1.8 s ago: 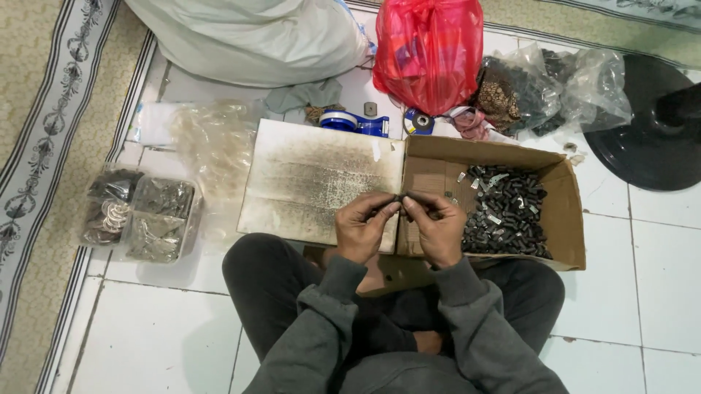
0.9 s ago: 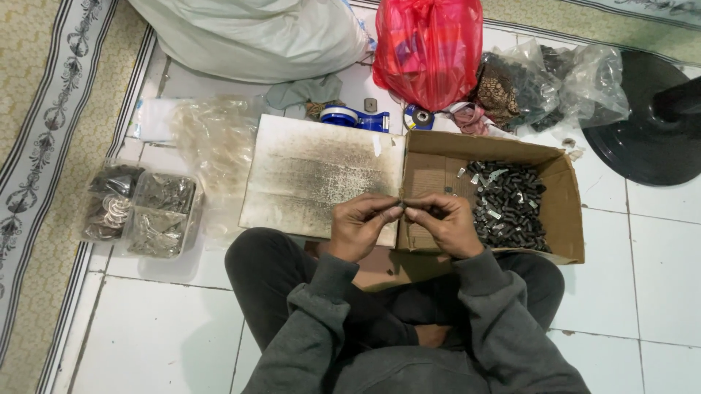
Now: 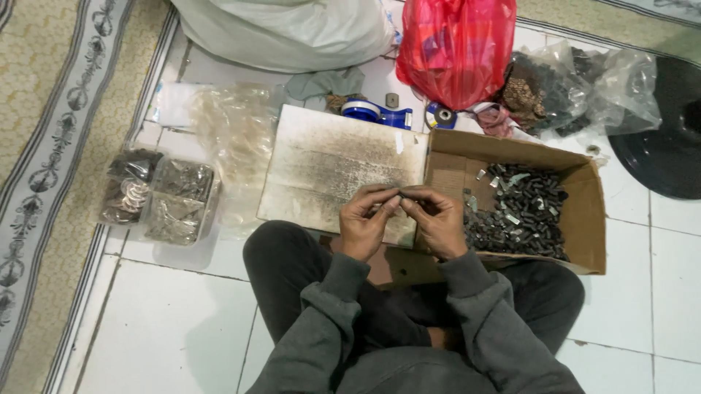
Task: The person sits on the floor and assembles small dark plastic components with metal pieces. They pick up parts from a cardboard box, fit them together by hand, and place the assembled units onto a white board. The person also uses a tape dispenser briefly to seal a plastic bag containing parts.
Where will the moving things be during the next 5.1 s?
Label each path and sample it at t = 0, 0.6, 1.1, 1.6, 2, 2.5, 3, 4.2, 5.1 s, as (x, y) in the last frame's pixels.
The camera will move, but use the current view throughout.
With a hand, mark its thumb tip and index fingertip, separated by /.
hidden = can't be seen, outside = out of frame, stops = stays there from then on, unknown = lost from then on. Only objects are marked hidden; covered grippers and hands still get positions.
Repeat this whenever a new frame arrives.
small dark plastic component: (400, 193) (320, 132) (311, 129) stops
small dark plastic component: hidden hidden hidden hidden hidden hidden (523, 196) (467, 181) (399, 186)
left hand: (396, 199)/(395, 188) (316, 140)/(315, 131) (310, 136)/(308, 127) (310, 144)/(304, 135) (415, 183)/(414, 173) (475, 200)/(474, 191) (497, 200)/(495, 195) (465, 186)/(466, 179) (392, 191)/(392, 184)
right hand: (401, 199)/(403, 189) (327, 135)/(324, 128) (318, 133)/(314, 122) (326, 145)/(327, 126) (434, 186)/(435, 178) (517, 209)/(515, 202) (519, 200)/(519, 194) (469, 183)/(472, 179) (400, 187)/(403, 180)

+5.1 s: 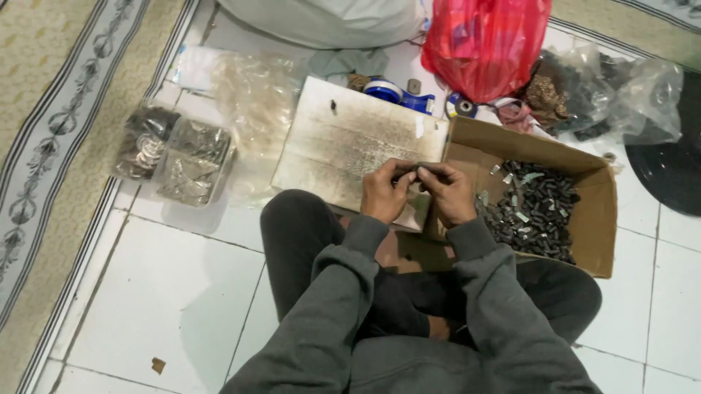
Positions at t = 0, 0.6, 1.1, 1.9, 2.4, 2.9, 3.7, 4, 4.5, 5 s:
small dark plastic component: (417, 169) (355, 123) (341, 110) stops
small dark plastic component: hidden hidden hidden hidden hidden (516, 198) (495, 186) (454, 182) stops
left hand: (410, 173)/(410, 166) (345, 137)/(346, 122) (340, 127)/(340, 121) (459, 186)/(461, 180) (490, 203)/(488, 206) (499, 198)/(494, 189) (470, 180)/(469, 178) (447, 183)/(443, 176) stops
right hand: (418, 170)/(421, 164) (359, 125)/(360, 117) (357, 121)/(361, 92) (518, 188)/(521, 177) (523, 198)/(522, 193) (514, 207)/(513, 202) (495, 186)/(501, 177) (461, 185)/(467, 174) (455, 184)/(460, 178) (450, 186)/(458, 182)

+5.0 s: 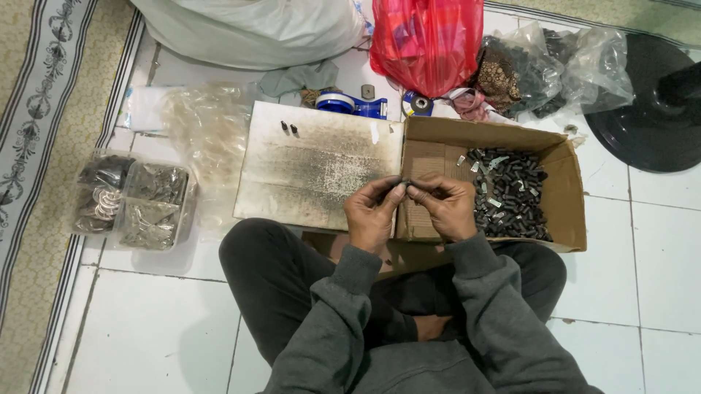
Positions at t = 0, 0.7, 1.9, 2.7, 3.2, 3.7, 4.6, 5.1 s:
small dark plastic component: (406, 184) (405, 191) (316, 146) (304, 134) stops
left hand: (403, 185)/(397, 175) (404, 191)/(398, 181) (310, 161)/(304, 152) (302, 152)/(299, 148) (400, 175)/(402, 170) (468, 189)/(467, 184) (448, 156)/(448, 152) (449, 154)/(447, 154)
right hand: (406, 188)/(412, 183) (405, 196)/(408, 186) (324, 149)/(323, 133) (320, 142)/(317, 118) (435, 164)/(436, 155) (523, 181)/(524, 176) (486, 175)/(481, 171) (475, 168)/(479, 164)

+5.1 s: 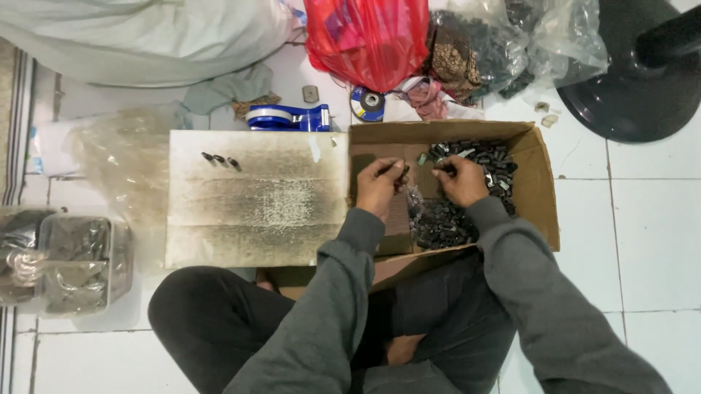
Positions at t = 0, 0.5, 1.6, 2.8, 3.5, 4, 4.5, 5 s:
small dark plastic component: (437, 167) (374, 195) (350, 221) (265, 179) (250, 166) stops
left hand: (402, 165)/(401, 163) (367, 200)/(363, 192) (343, 225)/(337, 212) (258, 201)/(235, 189) (250, 184)/(240, 179) (371, 180)/(368, 173) (436, 193)/(436, 188) (458, 175)/(455, 166)
right hand: (437, 170)/(442, 164) (381, 193)/(386, 186) (350, 229)/(347, 215) (270, 182)/(266, 165) (263, 174)/(251, 150) (393, 172)/(392, 162) (485, 181)/(485, 175) (474, 177)/(474, 168)

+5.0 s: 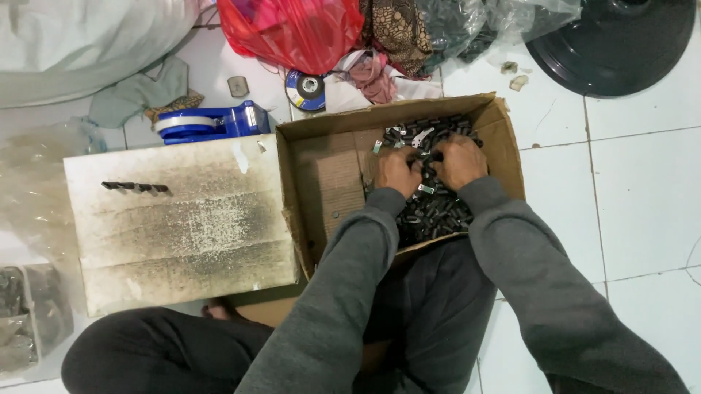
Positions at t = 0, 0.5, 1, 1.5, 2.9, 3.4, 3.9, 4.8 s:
small dark plastic component: hidden (405, 165) (386, 168) (345, 189) (184, 196) (187, 190) stops
left hand: (418, 162)/(415, 151) (382, 160)/(382, 155) (387, 168)/(381, 164) (333, 193)/(333, 188) (183, 226)/(175, 219) (190, 228)/(179, 220) (282, 219)/(279, 215) (373, 162)/(368, 155)
right hand: (436, 162)/(436, 151) (403, 168)/(401, 159) (387, 166)/(393, 159) (355, 186)/(353, 180) (209, 197)/(202, 190) (225, 193)/(219, 188) (325, 174)/(325, 162) (367, 196)/(364, 186)

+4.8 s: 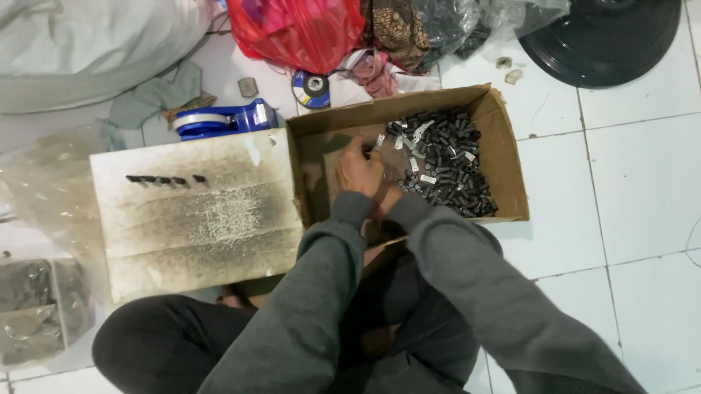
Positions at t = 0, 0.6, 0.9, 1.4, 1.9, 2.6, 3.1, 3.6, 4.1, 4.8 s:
small dark plastic component: hidden hidden (448, 171) (453, 167) (365, 166) (282, 223) (282, 230) (274, 227) (224, 204) (207, 184)
left hand: (375, 150)/(370, 145) (420, 153)/(416, 136) (421, 152)/(420, 137) (420, 152)/(419, 144) (345, 185)/(340, 174) (275, 230)/(267, 216) (274, 237)/(269, 224) (262, 237)/(258, 223) (224, 222)/(200, 209) (211, 202)/(204, 199)
right hand: (370, 187)/(367, 177) (452, 175)/(455, 167) (447, 175)/(451, 166) (450, 173)/(455, 165) (365, 176)/(371, 165) (290, 220)/(295, 210) (293, 229)/(291, 224) (284, 227)/(284, 213) (235, 204)/(233, 194) (227, 183)/(216, 157)

